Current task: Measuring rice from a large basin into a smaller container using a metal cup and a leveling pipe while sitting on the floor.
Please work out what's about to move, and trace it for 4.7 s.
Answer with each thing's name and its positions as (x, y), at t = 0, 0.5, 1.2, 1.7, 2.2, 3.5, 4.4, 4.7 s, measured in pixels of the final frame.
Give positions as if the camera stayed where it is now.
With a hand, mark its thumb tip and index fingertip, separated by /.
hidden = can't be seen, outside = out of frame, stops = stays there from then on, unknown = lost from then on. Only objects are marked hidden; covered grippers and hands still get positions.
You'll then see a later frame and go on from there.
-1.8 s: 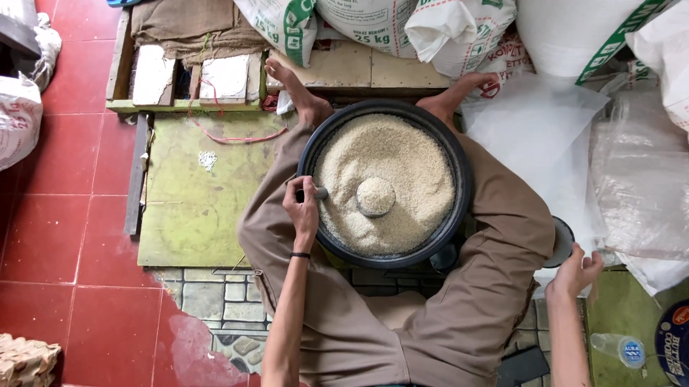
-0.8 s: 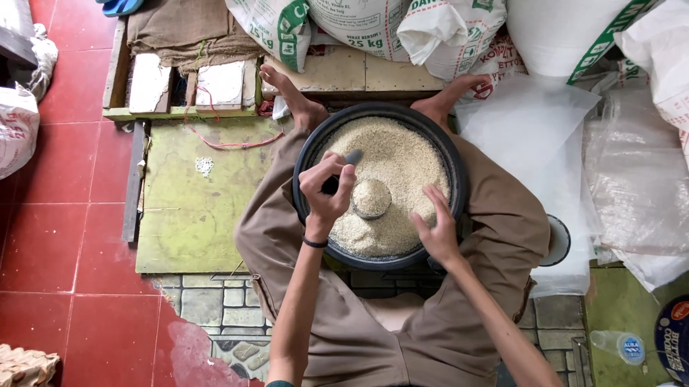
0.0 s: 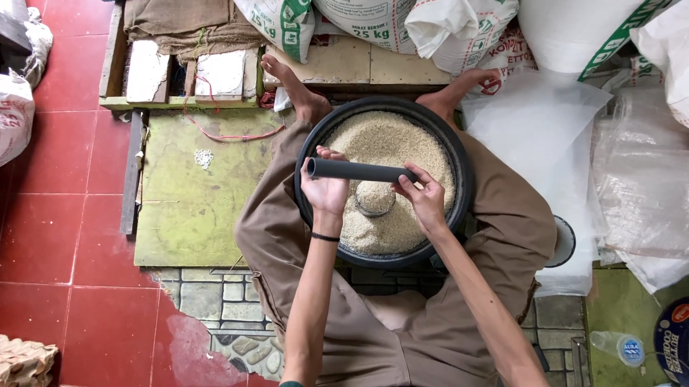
gray leveling pipe: (364, 172) (378, 164) (359, 186) (377, 201) (385, 210) (407, 182) (378, 171) (377, 174)
left hand: (306, 158)/(317, 147) (327, 132)/(336, 122) (315, 135)/(324, 126) (306, 133)/(314, 121) (283, 134)/(295, 117) (358, 146)/(363, 140) (361, 180)/(352, 168) (360, 168)/(347, 172)
right hand: (401, 175)/(407, 162) (392, 180)/(408, 160) (382, 207)/(389, 192) (400, 220)/(406, 207) (399, 235)/(405, 224) (432, 207)/(440, 194) (399, 182)/(399, 163) (399, 179)/(396, 165)

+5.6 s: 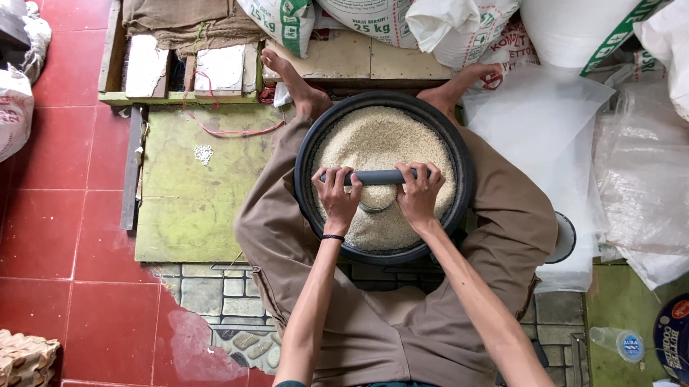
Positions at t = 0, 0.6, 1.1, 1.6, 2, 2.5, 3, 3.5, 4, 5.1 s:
gray leveling pipe: (377, 177) (376, 181) (378, 183) (377, 185) (379, 185) (379, 186) (381, 189) (381, 192) stops
left hand: (355, 174)/(353, 170) (355, 178)/(352, 174) (355, 182)/(352, 177) (355, 185)/(354, 178) (359, 189)/(355, 178) (362, 206)/(356, 176) (362, 203)/(357, 179) (363, 204)/(355, 184) (368, 208)/(352, 191) (370, 206)/(347, 195)
right hand: (397, 181)/(394, 166) (400, 185)/(395, 169) (400, 188)/(396, 172) (397, 189)/(397, 174) (400, 188)/(398, 174) (394, 197)/(399, 172) (390, 200)/(400, 172) (391, 202)/(405, 181) (387, 205)/(408, 187) (401, 208)/(409, 189)

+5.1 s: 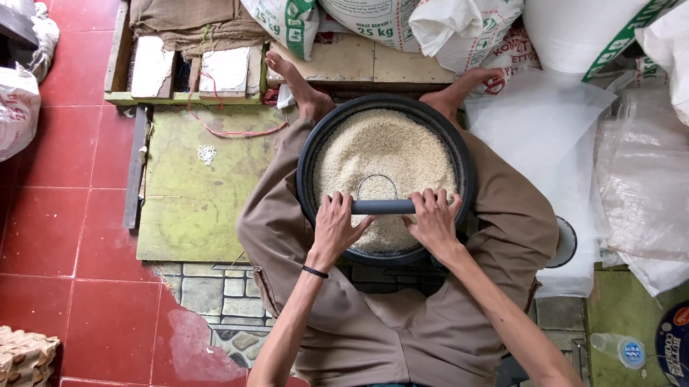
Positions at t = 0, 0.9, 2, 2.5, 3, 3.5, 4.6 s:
gray leveling pipe: (384, 206) (334, 167) (321, 183) stops
small metal measuring cup: (377, 190) (377, 190) (377, 190) (377, 190) (374, 199) (374, 197) (363, 202)
larger dark metal container: (440, 264) (440, 264) (447, 259) (428, 279) (442, 274) (444, 278) (389, 135)
left hand: (373, 217)/(350, 204) (319, 180)/(301, 164) (320, 187)/(322, 173) (331, 205)/(299, 194) (391, 219)/(357, 179) (389, 214)/(365, 178) (382, 222)/(355, 181)
right hand: (404, 218)/(412, 199) (443, 214)/(453, 198) (435, 278)/(448, 263) (429, 305)/(428, 265) (426, 295)/(460, 248) (428, 303)/(468, 249) (389, 160)/(384, 108)

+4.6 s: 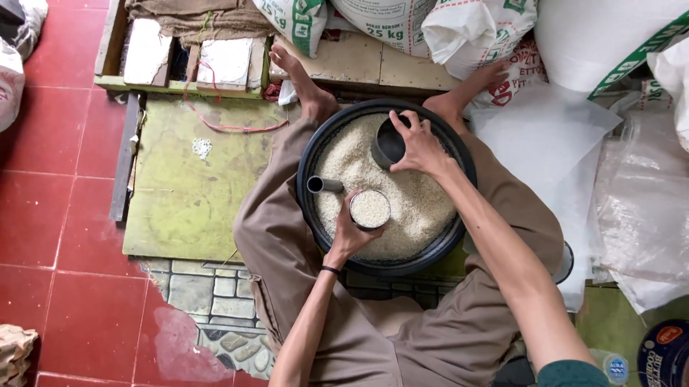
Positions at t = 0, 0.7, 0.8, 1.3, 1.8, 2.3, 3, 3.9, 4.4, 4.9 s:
small metal measuring cup: (369, 210) (374, 211) (383, 204) (413, 203) (452, 164) (446, 156) (442, 153) (440, 151) (436, 148) (435, 148)
larger dark metal container: (396, 142) (406, 164) stops
left hand: (386, 230)/(360, 187) (388, 230)/(364, 186) (399, 224)/(375, 176) (411, 233)/(390, 171) (391, 215)/(376, 195) (383, 210)/(377, 208) (381, 208)/(376, 206) stops
right hand: (394, 166)/(392, 113) (403, 213)/(404, 170) (391, 230)/(402, 184) (392, 225)/(422, 177) (434, 187)/(465, 139) (438, 179)/(454, 132) (435, 178)/(448, 130) (433, 175)/(442, 126) stops

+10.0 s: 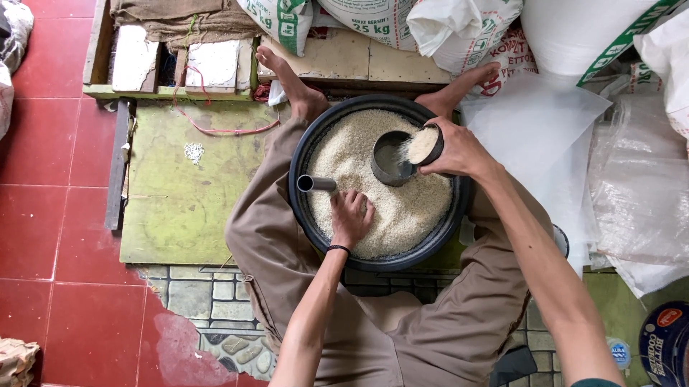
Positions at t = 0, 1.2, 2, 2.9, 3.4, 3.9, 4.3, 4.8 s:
left hand: (369, 202)/(366, 203) (368, 202)/(366, 203) (367, 205)/(359, 223) (355, 200)/(356, 217) (351, 204)/(360, 199) (349, 206)/(361, 200) (357, 198)/(359, 201) (348, 202)/(347, 210)

